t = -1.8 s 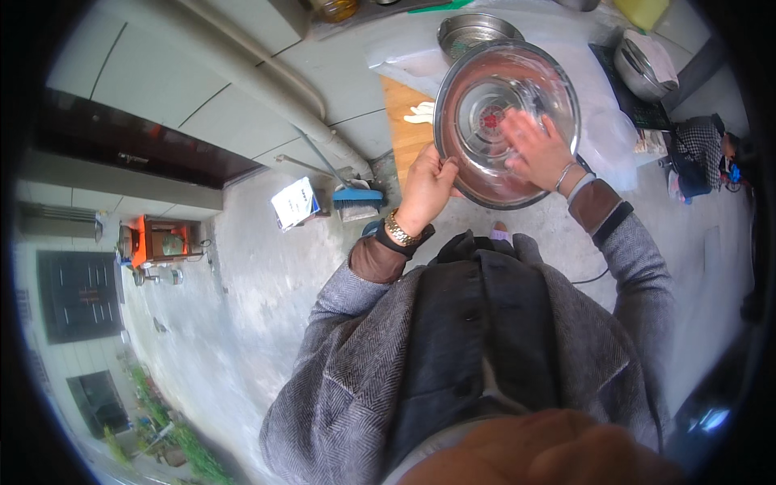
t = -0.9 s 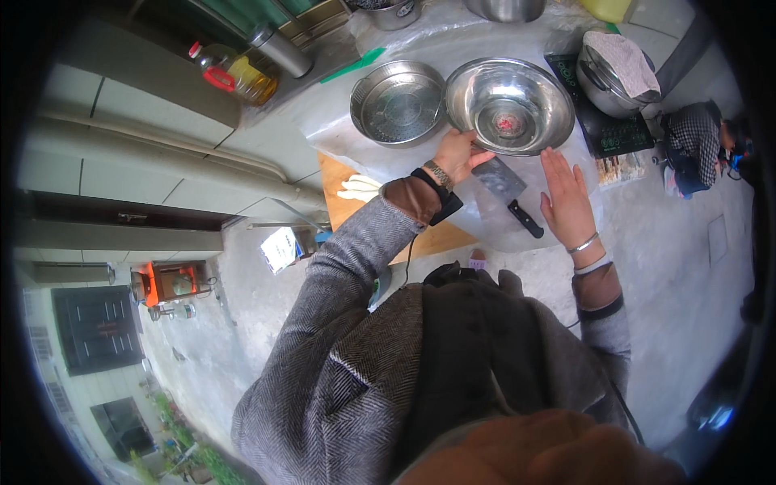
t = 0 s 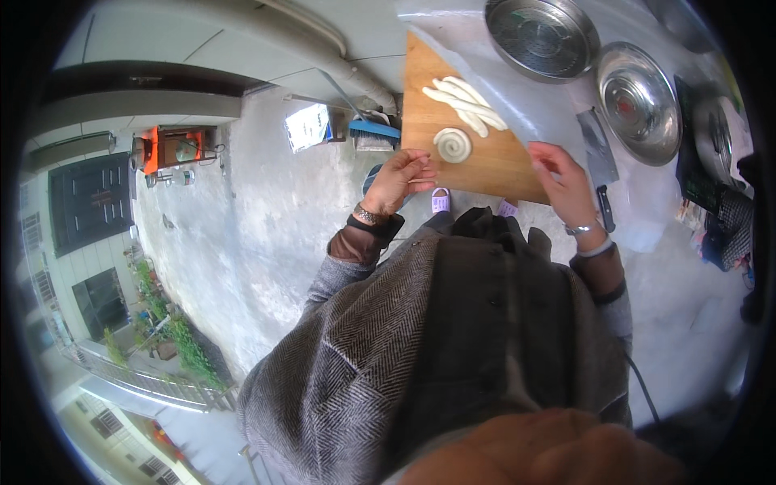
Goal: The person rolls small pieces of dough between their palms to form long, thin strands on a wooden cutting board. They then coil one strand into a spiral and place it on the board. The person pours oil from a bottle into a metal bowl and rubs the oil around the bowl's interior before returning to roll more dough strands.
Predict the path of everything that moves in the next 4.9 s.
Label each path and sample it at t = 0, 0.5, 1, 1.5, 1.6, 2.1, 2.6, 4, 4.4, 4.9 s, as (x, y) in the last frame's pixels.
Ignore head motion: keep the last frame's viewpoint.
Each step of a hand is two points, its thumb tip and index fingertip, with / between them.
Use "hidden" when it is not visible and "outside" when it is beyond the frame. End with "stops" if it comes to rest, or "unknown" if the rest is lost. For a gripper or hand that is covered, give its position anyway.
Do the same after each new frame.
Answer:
coiled dough spiral: (452, 144) (463, 146) (487, 133) (624, 112) (620, 110) (621, 107) (628, 107) stops
white dough strip: (468, 118) (468, 118) (468, 118) (468, 118) (468, 118) (468, 118) (468, 118) (439, 124) (447, 127) (446, 129)
left hand: (427, 159)/(434, 154) (453, 149)/(456, 139) (463, 144)/(472, 132) (490, 146)/(494, 138) (486, 148)/(489, 139) (437, 143)/(432, 134) (451, 118)/(452, 105) (433, 111)/(434, 99) (424, 114)/(425, 102) (426, 123)/(427, 113)
right hand: (538, 165)/(534, 148) (473, 146)/(484, 142) (483, 137)/(496, 120) (625, 108)/(624, 101) (622, 106)/(622, 97) (604, 116)/(615, 91) (598, 109)/(587, 102) (455, 125)/(456, 92) (458, 137)/(472, 100) (472, 154)/(466, 124)

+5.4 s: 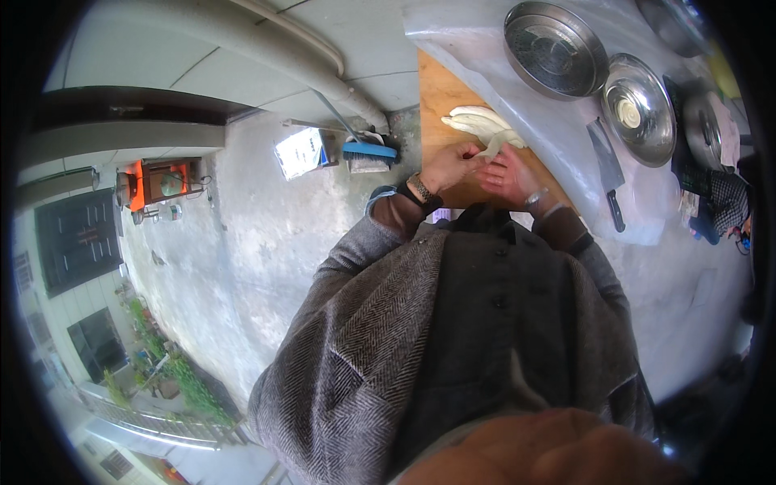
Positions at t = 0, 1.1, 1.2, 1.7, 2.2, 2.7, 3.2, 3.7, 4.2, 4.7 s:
white dough strip: (491, 149) (500, 166) (500, 166) (555, 135) (518, 129) (526, 127) (533, 125) (529, 106) (544, 130) (522, 104)
left hand: (487, 162)/(478, 164) (475, 192)/(468, 185) (476, 186)/(472, 172) (534, 93)/(543, 68) (507, 74)/(510, 37) (523, 108)/(528, 46) (507, 86)/(522, 69) (516, 76)/(532, 78) (529, 99)/(530, 79) (539, 109)/(509, 65)
right hand: (500, 149)/(487, 157) (567, 77)/(560, 116) (559, 83)/(556, 122) (588, 91)/(551, 53) (558, 113)/(538, 50) (561, 88)/(526, 58) (566, 103)/(534, 68) (570, 101)/(518, 80) (568, 105)/(533, 75) (559, 98)/(505, 83)

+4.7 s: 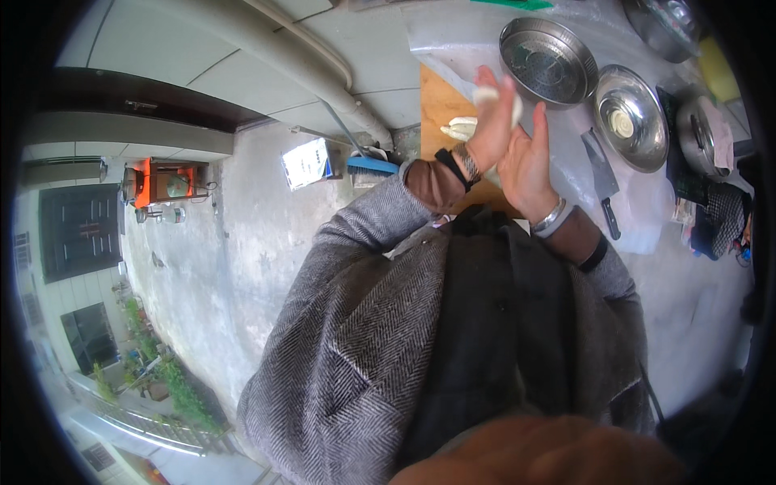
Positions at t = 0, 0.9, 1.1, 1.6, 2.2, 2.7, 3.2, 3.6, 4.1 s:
white dough strip: (512, 105) (499, 95) (510, 121) (504, 103) (516, 124) (487, 120) (515, 127) (505, 122) (500, 128)
left hand: (526, 107)/(501, 72) (502, 96)/(510, 88) (487, 91)/(512, 92) (500, 97)/(504, 83) (497, 96)/(511, 82) (483, 106)/(490, 87) (485, 92)/(511, 87) (473, 94)/(514, 82) (481, 97)/(523, 93)
right hand: (546, 100)/(498, 90) (539, 102)/(489, 96) (533, 98)/(493, 91) (544, 93)/(497, 87) (541, 93)/(511, 75) (524, 98)/(498, 87) (547, 91)/(526, 72) (529, 95)/(519, 69) (532, 97)/(523, 73)

